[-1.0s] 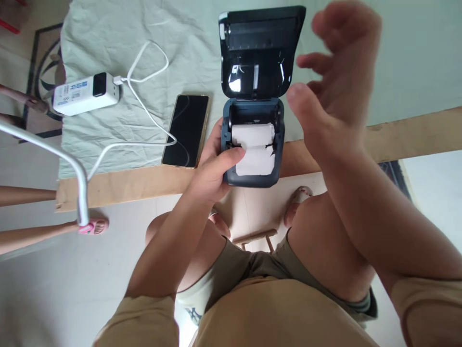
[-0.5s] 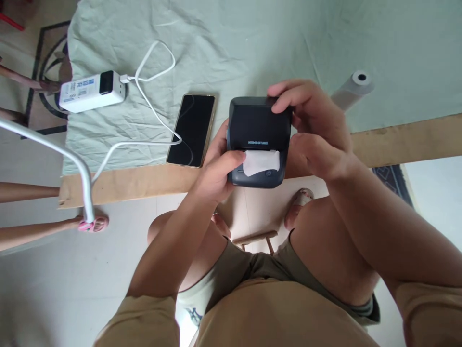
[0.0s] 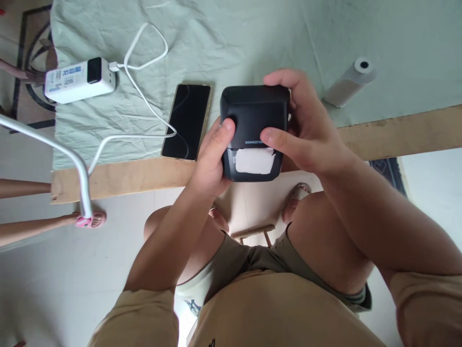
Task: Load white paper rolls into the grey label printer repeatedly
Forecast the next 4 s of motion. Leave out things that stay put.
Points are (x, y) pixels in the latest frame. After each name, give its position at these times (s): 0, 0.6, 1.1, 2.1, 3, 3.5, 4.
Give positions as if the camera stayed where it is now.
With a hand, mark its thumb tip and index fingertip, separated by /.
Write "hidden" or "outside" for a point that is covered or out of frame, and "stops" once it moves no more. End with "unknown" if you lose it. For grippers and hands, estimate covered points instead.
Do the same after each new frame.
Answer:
thin white paper roll with wide core: (254, 160) (254, 157) (260, 123) (349, 67) (302, 99) stops
thick white paper roll with narrow core: (351, 82) (351, 82) hidden hidden (347, 81) (388, 57) (268, 113)
left hand: (216, 112)/(254, 111) (213, 113)/(246, 117) (234, 113)/(255, 113) (220, 113)/(257, 114) (224, 113)/(252, 115) (225, 113)/(253, 116) (237, 117)/(252, 117)
right hand: (261, 140)/(263, 88) (268, 145)/(261, 74) (301, 82)/(314, 54) (340, 60)/(329, 65) (335, 90)/(346, 58) (367, 78)/(384, 24) (277, 115)/(265, 106)

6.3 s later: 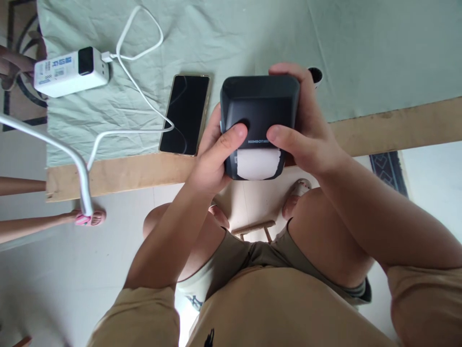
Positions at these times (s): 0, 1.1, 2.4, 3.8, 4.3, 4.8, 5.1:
thin white paper roll with wide core: (314, 77) (314, 77) (314, 77) (339, 53) (265, 110) (267, 122) (261, 140)
thick white paper roll with narrow core: (258, 163) (251, 157) hidden hidden (364, 63) stops
left hand: (242, 119)/(248, 106) (227, 123)/(229, 126) (235, 107)/(258, 108) (235, 108)/(258, 107) (245, 111)/(258, 102) (262, 139)/(255, 104) (256, 136)/(247, 107)
right hand: (266, 134)/(269, 76) (271, 148)/(275, 51) unknown

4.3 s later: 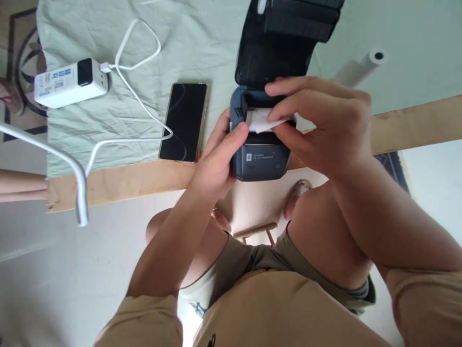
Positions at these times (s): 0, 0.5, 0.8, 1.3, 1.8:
thin white paper roll with wide core: (264, 120) (266, 131) (260, 148) (259, 169) (257, 163)
left hand: (244, 118)/(257, 109) (262, 146)/(253, 111) (256, 142)/(245, 114) (249, 129)/(251, 119) (223, 109)/(254, 116)
right hand: (280, 120)/(272, 122) (315, 97)/(331, 27) (283, 130)/(278, 95) (266, 151)/(272, 89) (274, 133)/(271, 77)

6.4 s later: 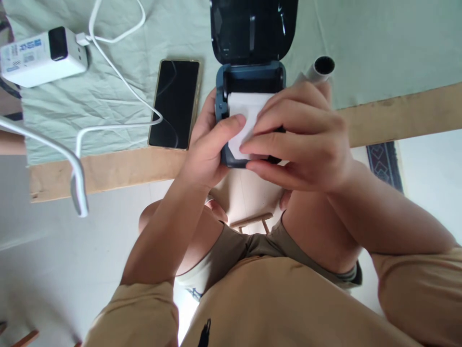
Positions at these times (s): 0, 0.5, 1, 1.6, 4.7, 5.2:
grey label printer: (250, 111) (264, 116) (257, 113) (258, 117) (259, 108) (254, 109)
thick white paper roll with narrow core: (249, 114) (265, 127) (259, 145) (258, 159) (254, 150) (250, 150)
left hand: (243, 106)/(241, 91) (264, 138)/(240, 72) (257, 143)/(228, 67) (244, 114)/(251, 97) unknown
right hand: (254, 156)/(249, 151) (313, 64)/(306, 14) (274, 102)/(270, 83) (272, 132)/(265, 68) (260, 127)/(271, 64) (253, 125)/(266, 64)

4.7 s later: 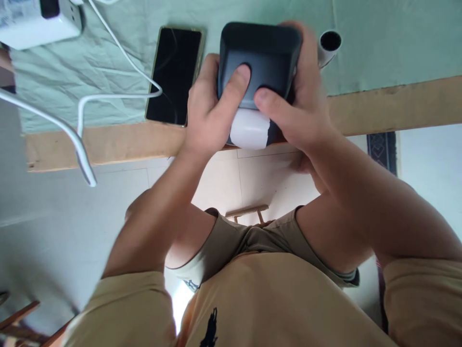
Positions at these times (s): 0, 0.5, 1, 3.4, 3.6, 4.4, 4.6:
grey label printer: (257, 82) (251, 82) (247, 57) (241, 84) stops
thin white paper roll with wide core: (327, 48) (327, 48) (327, 48) (327, 48) (327, 48) (306, 55) (316, 38)
thick white paper roll with narrow core: (250, 129) (250, 111) (245, 104) hidden (389, 6) stops
right hand: (256, 101)/(272, 33) (249, 98)/(267, 35) (246, 64)/outside unknown

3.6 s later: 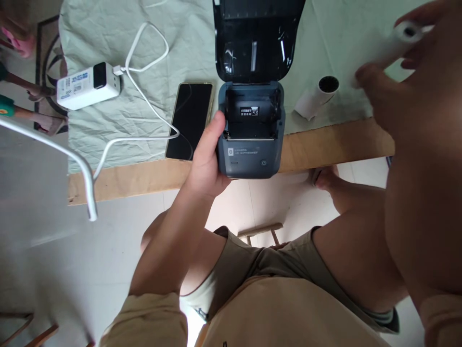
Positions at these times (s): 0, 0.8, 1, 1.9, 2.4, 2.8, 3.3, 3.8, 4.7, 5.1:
grey label printer: (251, 127) (250, 126) (251, 125) (256, 127) (259, 127) (258, 122) (253, 133) (258, 136) (255, 132) (262, 131)
thin white paper roll with wide core: (318, 97) (310, 98) (318, 86) (253, 119) (262, 129) (258, 134) (253, 169) (255, 173) (253, 140) (266, 128)
thick white paper roll with narrow core: (386, 53) (385, 65) stops
left hand: (207, 111)/(243, 109) (211, 111)/(240, 107) (208, 111)/(239, 107) (228, 108)/(249, 112) (253, 142)/(240, 98) (254, 143)/(240, 101) (240, 126)/(246, 111) (245, 135)/(251, 118) (218, 115)/(245, 115) (245, 127)/(254, 122)
right hand: (352, 82)/(374, 36) (306, 107)/(299, 80) (310, 96)/(321, 53) (266, 113)/(264, 126) (310, 76)/(321, 11) (274, 114)/(271, 86) (265, 139)/(261, 82) (265, 151)/(266, 91) (287, 115)/(303, 51) (290, 101)/(287, 105)

